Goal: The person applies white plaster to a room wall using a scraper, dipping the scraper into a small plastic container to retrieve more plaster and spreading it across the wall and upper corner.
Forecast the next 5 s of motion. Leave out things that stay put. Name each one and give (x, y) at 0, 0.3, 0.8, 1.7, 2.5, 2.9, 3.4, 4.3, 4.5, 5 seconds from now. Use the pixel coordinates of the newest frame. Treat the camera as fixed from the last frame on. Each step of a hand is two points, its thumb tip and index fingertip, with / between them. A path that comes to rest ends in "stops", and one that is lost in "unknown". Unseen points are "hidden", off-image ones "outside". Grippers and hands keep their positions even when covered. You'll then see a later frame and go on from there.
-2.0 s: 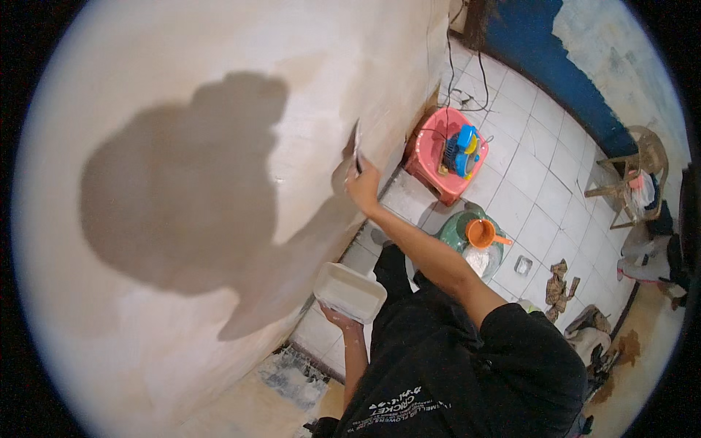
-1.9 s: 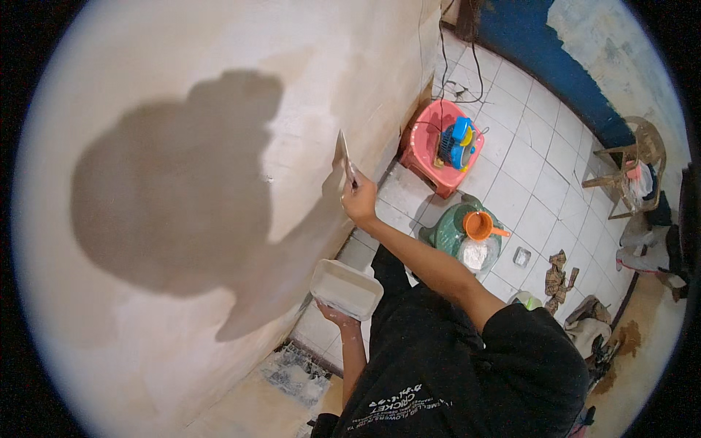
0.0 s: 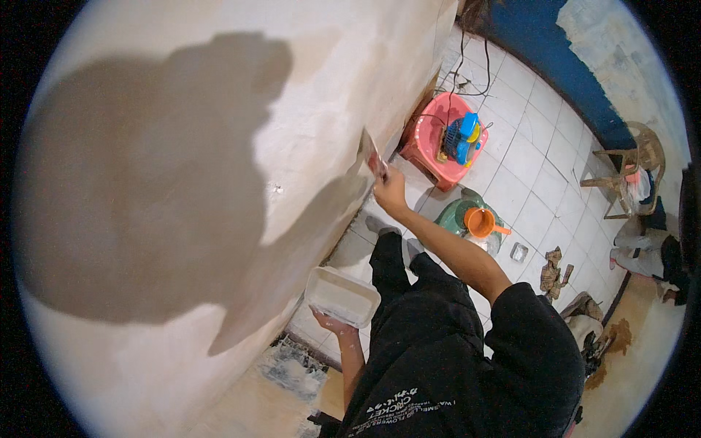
red plaster scraper: (373, 157) (413, 88) (415, 81) (354, 162) (390, 146) (395, 139) (306, 388) (283, 396) (278, 390) (256, 403)
white plastic plaster container: (342, 297) (342, 292) (344, 300) (354, 324) (358, 328) (347, 336) (315, 390) (288, 394) (283, 389) (259, 405)
left hand: (312, 308)/(318, 289) (311, 302)/(318, 282) (317, 313)/(321, 293) (328, 338)/(330, 317) (339, 349)/(339, 328) (329, 357)/(327, 337) (297, 401)/(293, 383) (278, 403)/(275, 390) (273, 399)/(271, 387) (246, 412)/(245, 397)
right hand: (380, 168)/(379, 158) (408, 108)/(409, 101) (406, 105)/(405, 99) (360, 178)/(358, 170) (390, 133)/(383, 132) (400, 129)/(387, 122) (309, 391)/(300, 379) (279, 392)/(270, 390) (273, 386)/(267, 384) (255, 404)/(253, 397)

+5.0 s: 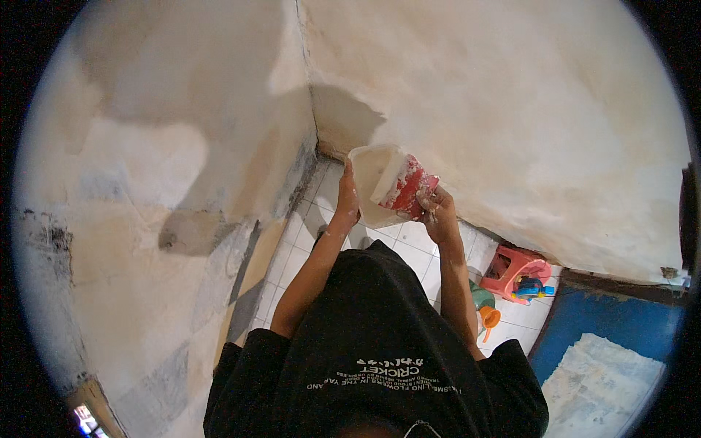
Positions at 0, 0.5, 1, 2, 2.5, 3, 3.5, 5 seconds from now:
red plaster scraper: (406, 186) (378, 158) (394, 34) (378, 92) (384, 96) (423, 76) (406, 50) (423, 123)
white plastic plaster container: (380, 186) (349, 165) (319, 181) (316, 189) (313, 189) (313, 189) hidden (315, 189)
left hand: (347, 158)/(370, 155) (310, 141)/(336, 138) (281, 170)/(300, 164) (279, 176)/(302, 169) (280, 174)/(304, 163) (279, 171)/(310, 163) unknown
right hand: (422, 190)/(418, 183) (389, 169)/(385, 157) (420, 31)/(403, 31) (381, 90)/(379, 90) (387, 93)/(387, 86) (419, 71)/(422, 65) (414, 55)/(407, 51) (429, 120)/(423, 117)

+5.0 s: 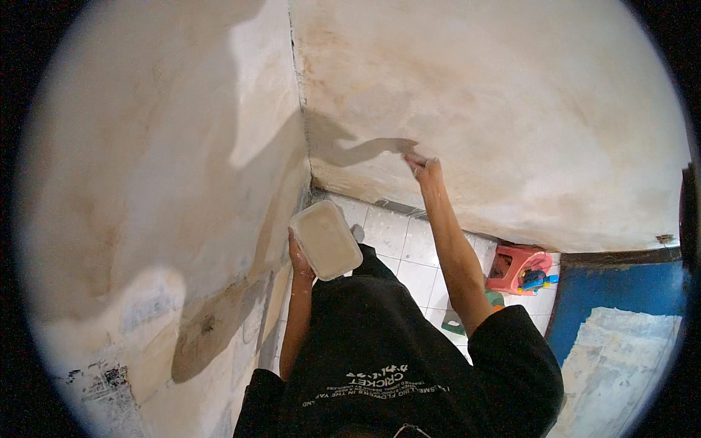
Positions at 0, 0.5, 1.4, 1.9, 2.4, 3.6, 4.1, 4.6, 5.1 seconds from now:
red plaster scraper: (415, 157) (417, 150) (419, 108) (412, 125) (464, 127) (407, 99) (414, 101) (412, 97) (433, 84)
left hand: (289, 231)/(308, 220) (307, 224)/(333, 213) (301, 229)/(325, 218) (303, 225)/(331, 213) (302, 229)/(329, 217) (297, 230)/(317, 220) (294, 235)/(315, 225) (299, 234)/(319, 223) (285, 240)/(303, 228)
right hand: (420, 153)/(413, 150) (429, 146)/(420, 137) (434, 103)/(423, 102) (414, 122)/(411, 118) (486, 146)/(479, 129) (403, 124)/(404, 94) (416, 128)/(419, 97) (412, 122)/(412, 99) (426, 111)/(430, 86)

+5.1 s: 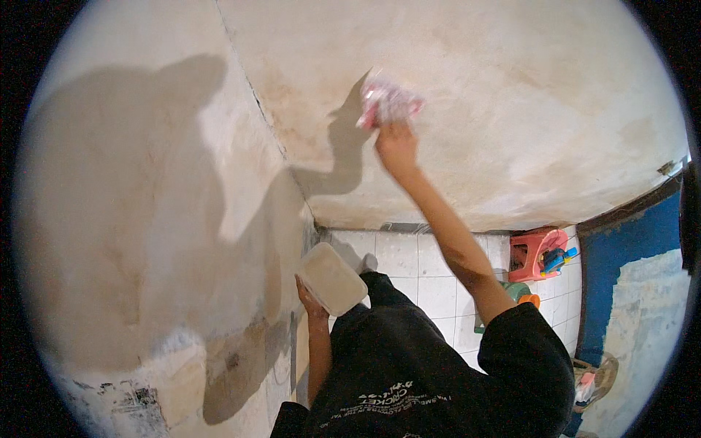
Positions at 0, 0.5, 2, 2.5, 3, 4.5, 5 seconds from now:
red plaster scraper: (387, 103) (437, 77) (365, 242) (357, 237) (379, 187) (369, 150) (392, 181)
white plastic plaster container: (332, 279) (328, 286) (350, 253) (336, 245) (338, 241) (340, 265) (335, 280)
left hand: (295, 277)/(310, 264) (293, 283)/(309, 269) (311, 248)/(331, 233) (297, 238)/(320, 225) (300, 234)/(324, 218) (305, 258)/(321, 244) (300, 277)/(318, 262)
right hand: (388, 128)/(384, 105) (431, 117)/(429, 95) (373, 236)/(372, 232) (369, 240)/(364, 236) (394, 204)/(391, 194) (373, 175)/(372, 154) (395, 180)/(392, 172)

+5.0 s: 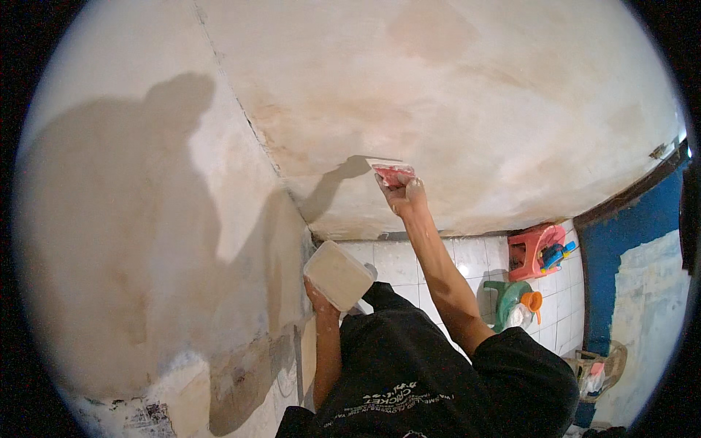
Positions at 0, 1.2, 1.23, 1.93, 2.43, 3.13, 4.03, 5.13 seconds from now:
red plaster scraper: (392, 173) (432, 69) (455, 56) (416, 140) (399, 182) (379, 169) (381, 159) (468, 111)
left hand: (303, 274)/(321, 259) (311, 271)/(330, 255) (315, 269)/(334, 254) (303, 274)/(321, 259) (299, 278)/(314, 265) (303, 273)/(324, 254) (294, 284)/(309, 271) (309, 264)/(326, 251)
right hand: (395, 172)/(391, 165) (447, 70)/(447, 71) (459, 64)/(461, 62) (423, 138)/(414, 135) (397, 175)/(391, 175) (372, 168)/(368, 166) (385, 151)/(378, 151) (480, 118)/(470, 111)

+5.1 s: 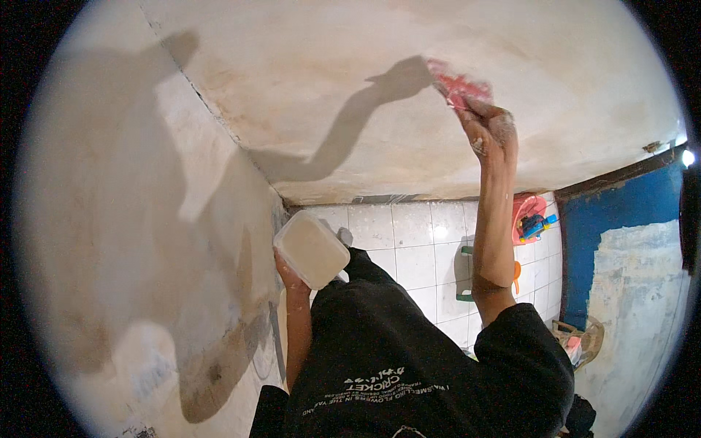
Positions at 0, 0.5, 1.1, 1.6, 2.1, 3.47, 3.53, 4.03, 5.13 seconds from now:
red plaster scraper: (459, 84) (379, 110) (418, 173) (450, 136) (411, 160) (364, 165) (362, 161) (368, 177) (359, 176)
white plastic plaster container: (311, 250) (314, 249) (318, 248) (326, 247) (322, 244) (311, 235) (308, 237) stops
right hand: (473, 95)/(461, 84) (396, 104)/(381, 105) (419, 168)/(414, 163) (458, 143)/(450, 137) (419, 154)/(410, 155) (366, 163)/(361, 162) (362, 160)/(358, 157) (369, 176)/(367, 173) (360, 176)/(356, 171)

